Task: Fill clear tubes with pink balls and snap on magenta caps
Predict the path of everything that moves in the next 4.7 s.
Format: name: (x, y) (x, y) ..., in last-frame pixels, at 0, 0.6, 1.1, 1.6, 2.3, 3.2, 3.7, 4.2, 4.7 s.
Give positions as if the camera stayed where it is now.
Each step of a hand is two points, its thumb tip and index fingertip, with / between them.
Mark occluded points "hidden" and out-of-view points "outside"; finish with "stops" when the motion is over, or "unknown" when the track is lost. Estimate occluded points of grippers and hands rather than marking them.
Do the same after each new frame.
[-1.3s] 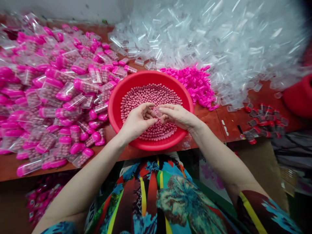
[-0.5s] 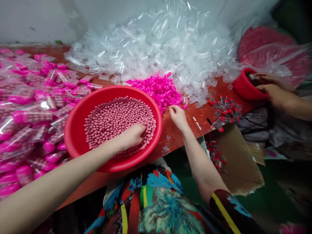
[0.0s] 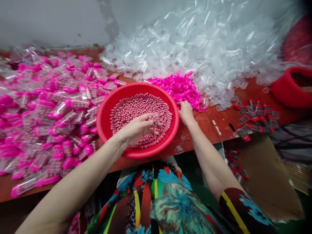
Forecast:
clear plastic tube: (154, 120) (147, 129) (140, 130) (141, 129) (142, 129) (139, 131) (141, 131) (139, 131) (146, 138)
magenta flip cap: hidden hidden (191, 116) (184, 117) (189, 109) (136, 120) (137, 120) (137, 120) (149, 129)
left hand: (156, 122)/(159, 119) (149, 131)/(151, 122) (140, 123)/(145, 123) (142, 123)/(146, 123) (136, 123)/(148, 121) (141, 127)/(146, 123) (143, 126)/(145, 124) (141, 126)/(143, 123) (150, 132)/(151, 134)
right hand: (176, 106)/(176, 105) (180, 118)/(179, 118) (194, 116)/(192, 115) (182, 117)/(186, 118) (185, 112)/(187, 112) (145, 122)/(144, 120) (146, 123)/(142, 124) (145, 125)/(140, 124) (144, 111)/(139, 114)

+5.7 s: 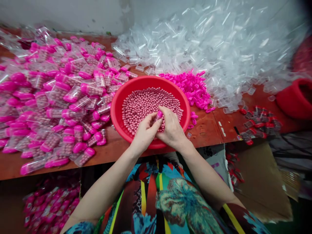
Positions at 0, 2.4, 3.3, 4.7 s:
right hand: (155, 126)/(158, 107) (185, 127)/(191, 117) (187, 109)/(183, 107) (181, 119)/(180, 108)

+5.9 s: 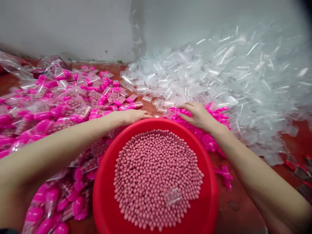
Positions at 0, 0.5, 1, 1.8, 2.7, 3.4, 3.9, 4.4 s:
clear plastic tube: hidden (167, 104) (158, 194) stops
clear plastic tube: hidden hidden hidden (154, 103) (136, 155) (156, 174) stops
clear plastic tube: hidden hidden hidden hidden (147, 137) (157, 150) stops
left hand: (146, 125)/(152, 120) (153, 122)/(156, 119) (158, 124)/(162, 118) (157, 107)/(152, 106) (151, 148)/(164, 138) (164, 121)/(160, 120) (172, 120)/(167, 120) unknown
right hand: (179, 113)/(176, 108) (174, 108)/(172, 105) (183, 110)/(177, 108) (167, 108)/(167, 105) (167, 119)/(164, 118) (195, 117)/(193, 116) (175, 112)/(174, 108) (179, 115)/(177, 112)

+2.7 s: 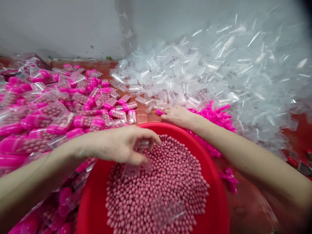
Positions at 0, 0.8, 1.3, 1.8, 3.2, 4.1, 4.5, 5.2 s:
red basin of pink balls: (153, 192) (153, 192) (153, 192) (153, 192) hidden (148, 214) (152, 196) (157, 194)
clear plastic tube: (132, 168) (159, 196) stops
clear plastic tube: (143, 147) (154, 165) stops
clear plastic tube: hidden hidden hidden (171, 110) (167, 168) stops
magenta flip cap: hidden (169, 122) (169, 117) hidden (188, 190) stops
left hand: (148, 163)/(164, 149) (161, 123)/(157, 123) (171, 121)/(165, 122) unknown
right hand: (165, 121)/(162, 119) (196, 118)/(194, 116) (173, 113)/(171, 109) (178, 116)/(176, 113) (197, 117)/(186, 116) (173, 139)/(170, 139) (204, 158)/(199, 153) (235, 183)/(234, 177)

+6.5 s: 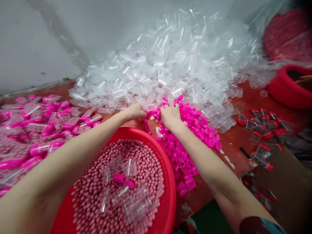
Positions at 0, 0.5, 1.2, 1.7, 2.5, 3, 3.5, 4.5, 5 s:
magenta flip cap: (150, 113) (152, 112) (118, 202) (120, 193) outside hidden hidden (140, 216) (154, 197)
clear plastic tube: hidden hidden (97, 185) (93, 211) hidden hidden hidden hidden (134, 167)
left hand: (145, 118)/(145, 119) (145, 113)/(148, 113) (107, 201)/(104, 198) (94, 219)/(102, 210) (108, 193)/(109, 188) unknown
right hand: (163, 113)/(160, 111) (169, 109)/(168, 106) (131, 213)/(126, 210) (126, 201)/(127, 192) outside/(113, 228) unknown

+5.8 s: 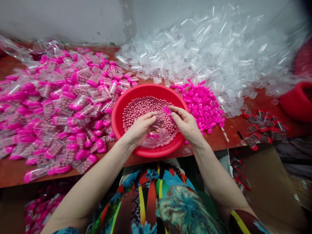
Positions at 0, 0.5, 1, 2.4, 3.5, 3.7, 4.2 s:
magenta flip cap: (168, 112) hidden hidden (164, 111) (163, 110) (157, 112) (153, 113)
clear plastic tube: (158, 120) (149, 118) (153, 124) (154, 121) (154, 124) stops
left hand: (159, 117)/(163, 114) (144, 110)/(152, 112) (155, 119)/(157, 118) (156, 123)/(160, 117) (154, 119)/(160, 119) (159, 123)/(161, 121) (158, 123)/(160, 119)
right hand: (171, 113)/(167, 107) (171, 120)/(170, 122) (156, 120)/(152, 117) (167, 116)/(163, 110) (167, 117)/(162, 108) (159, 119)/(158, 110) (162, 118)/(159, 115)

